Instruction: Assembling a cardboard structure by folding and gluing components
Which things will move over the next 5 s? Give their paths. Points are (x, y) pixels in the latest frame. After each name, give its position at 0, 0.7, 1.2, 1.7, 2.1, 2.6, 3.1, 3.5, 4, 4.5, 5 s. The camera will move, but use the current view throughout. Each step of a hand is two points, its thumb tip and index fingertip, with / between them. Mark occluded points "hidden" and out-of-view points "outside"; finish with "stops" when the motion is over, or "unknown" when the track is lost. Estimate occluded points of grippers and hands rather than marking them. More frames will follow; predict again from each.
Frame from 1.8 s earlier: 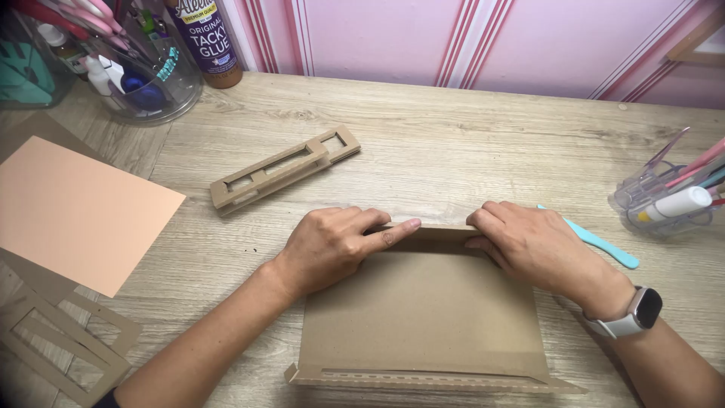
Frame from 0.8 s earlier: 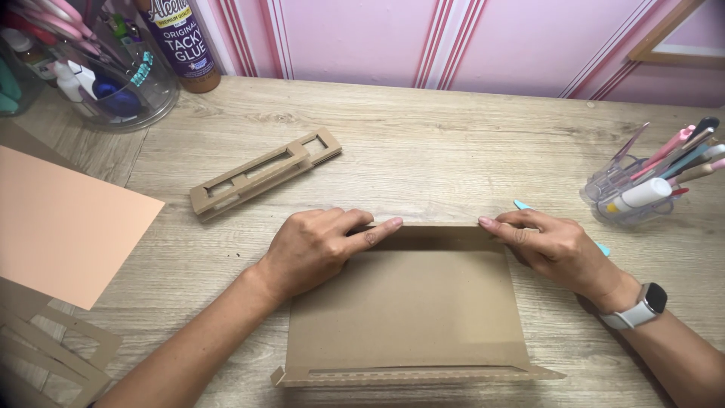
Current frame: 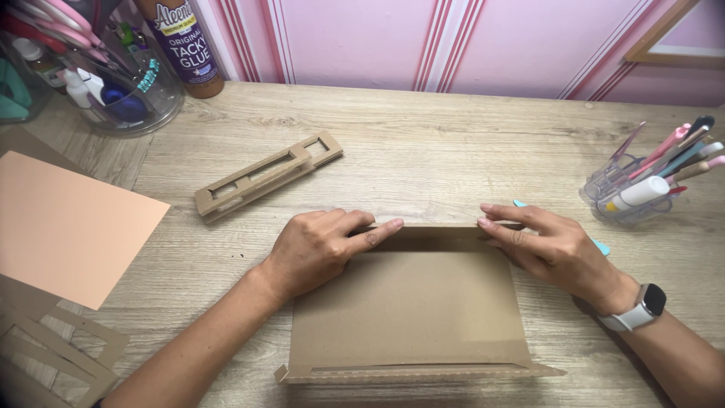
left hand: (347, 223)/(400, 225) (358, 228)/(397, 223) (306, 230)/(347, 219) (308, 229)/(336, 221) (312, 232)/(343, 219) (319, 235)/(356, 218) (365, 230)/(397, 227) (354, 224)/(402, 224) stops
right hand: (501, 242)/(482, 227) (446, 236)/(412, 222) (449, 233)/(409, 223) (450, 231)/(410, 223) (449, 232)/(409, 221) (452, 231)/(409, 222) (447, 234)/(418, 226) (490, 239)/(456, 224) (490, 235)/(457, 225) (488, 238)/(455, 223) (497, 237)/(477, 213)

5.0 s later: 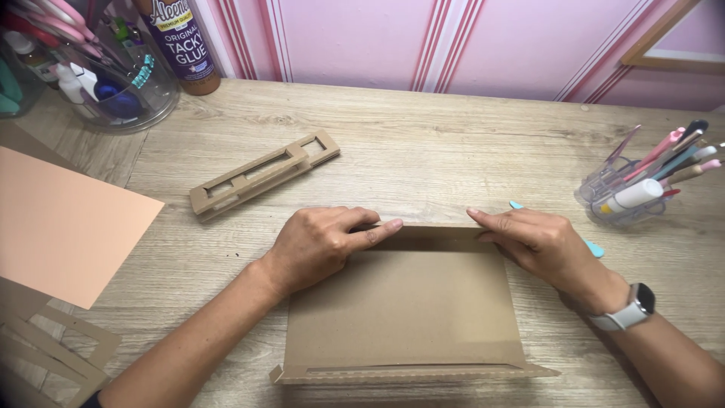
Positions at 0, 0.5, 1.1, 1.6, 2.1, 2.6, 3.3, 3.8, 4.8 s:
left hand: (355, 224)/(400, 225) (356, 223)/(399, 224) (365, 229)/(395, 227) (301, 231)/(363, 220) (289, 230)/(341, 220) (296, 236)/(346, 218) (353, 224)/(399, 224) stops
right hand: (493, 238)/(473, 214) (503, 235)/(478, 225) (438, 237)/(420, 230) (456, 230)/(414, 224) (453, 229)/(413, 223) (452, 230)/(414, 223) (448, 233)/(414, 224) (469, 235)/(431, 226) (508, 240)/(487, 227)

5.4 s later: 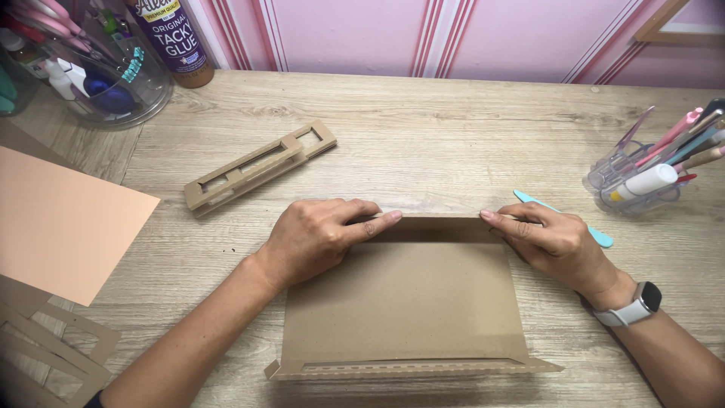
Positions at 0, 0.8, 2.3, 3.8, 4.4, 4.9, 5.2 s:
left hand: (348, 213)/(398, 217) (349, 216)/(396, 218) (282, 232)/(325, 216) (287, 233)/(324, 219) (296, 223)/(350, 221) (290, 226)/(349, 218) (291, 226)/(349, 218)
right hand: (505, 228)/(488, 217) (503, 232)/(486, 217) (421, 236)/(378, 210) (464, 221)/(410, 211) (461, 228)/(418, 213) stops

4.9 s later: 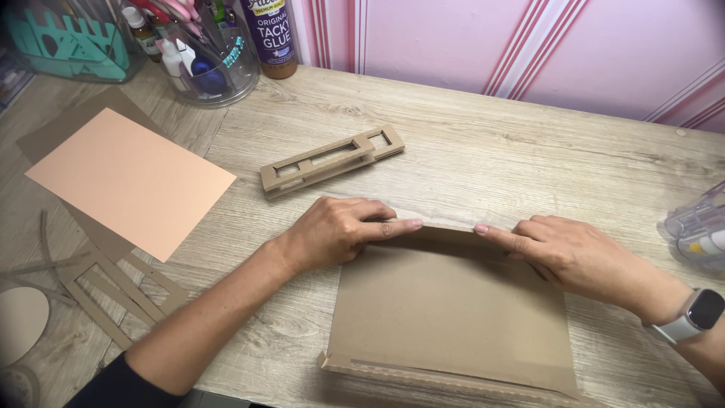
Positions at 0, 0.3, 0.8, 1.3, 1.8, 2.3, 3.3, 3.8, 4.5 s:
large folded cardboard tray with lace-cut side: (451, 312) (451, 311) (450, 311) (450, 311) (451, 311) (451, 312) (449, 318) (452, 317) (502, 223)
left hand: (354, 222)/(418, 223) (355, 223)/(418, 224) (359, 223)/(418, 224) (360, 223)/(418, 224) (358, 222)/(417, 224) (358, 223)/(417, 224) (382, 229)/(412, 222) (424, 236)/(481, 239) (470, 142)/(501, 139)
right hand: (524, 252)/(480, 228) (526, 250)/(481, 228) (522, 252)/(480, 228) (524, 251)/(481, 229) (526, 252)/(482, 231) (530, 251)/(482, 230) (547, 365)/(544, 332) (495, 403)/(465, 371) (541, 297)/(530, 271)

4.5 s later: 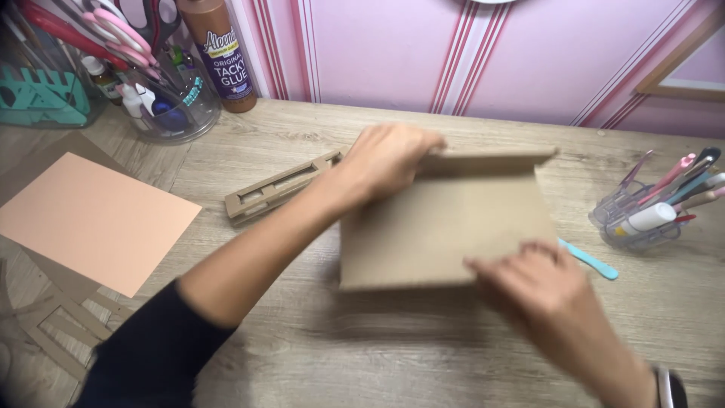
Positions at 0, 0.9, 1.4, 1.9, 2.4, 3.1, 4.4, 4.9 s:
large folded cardboard tray with lace-cut side: (445, 224) (452, 139) (453, 141) (454, 139) (452, 139) (454, 140) stops
narrow cardboard window frame: (280, 189) (280, 189) (280, 189) (280, 189) (280, 189) (280, 189) (292, 186) (292, 214)
narrow cardboard window frame: (312, 179) (312, 179) (312, 179) (312, 179) (312, 179) (312, 179) (317, 177) (313, 205)
left hand: (412, 156)/(438, 151) (386, 99)/(383, 86) (414, 176)/(419, 157) (410, 174)/(434, 152) (408, 177)/(436, 150) (382, 166)/(441, 144) (307, 147)/(315, 130) (282, 247)/(283, 201)
right hand: (482, 287)/(469, 264) (469, 193)/(464, 161) (483, 186)/(480, 174) (482, 190)/(485, 179) (482, 191)/(486, 184) (513, 195)/(535, 187) (543, 191)/(542, 161) (391, 259)/(386, 205)

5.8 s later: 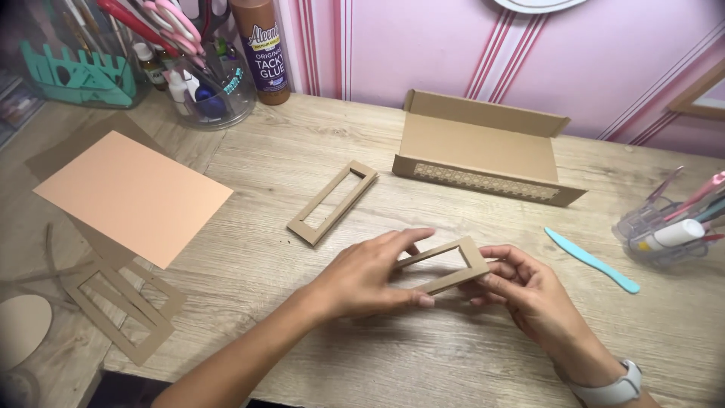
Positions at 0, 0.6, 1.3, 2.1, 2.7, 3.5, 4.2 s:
narrow cardboard window frame: (428, 271) (429, 270) (446, 263) (438, 277) (426, 265) (443, 254) (442, 257)
left hand: (430, 309)/(435, 233) (427, 292)/(450, 245) (438, 277)/(462, 232) (440, 266)/(404, 195) (433, 257)/(429, 211) (433, 254)/(423, 234) (436, 257)/(426, 245)
right hand: (482, 278)/(475, 255) (489, 279)/(482, 258) (496, 281)/(489, 260) (491, 295)/(486, 282) (466, 309)/(466, 279) (460, 310)/(458, 283) (472, 301)/(468, 280)

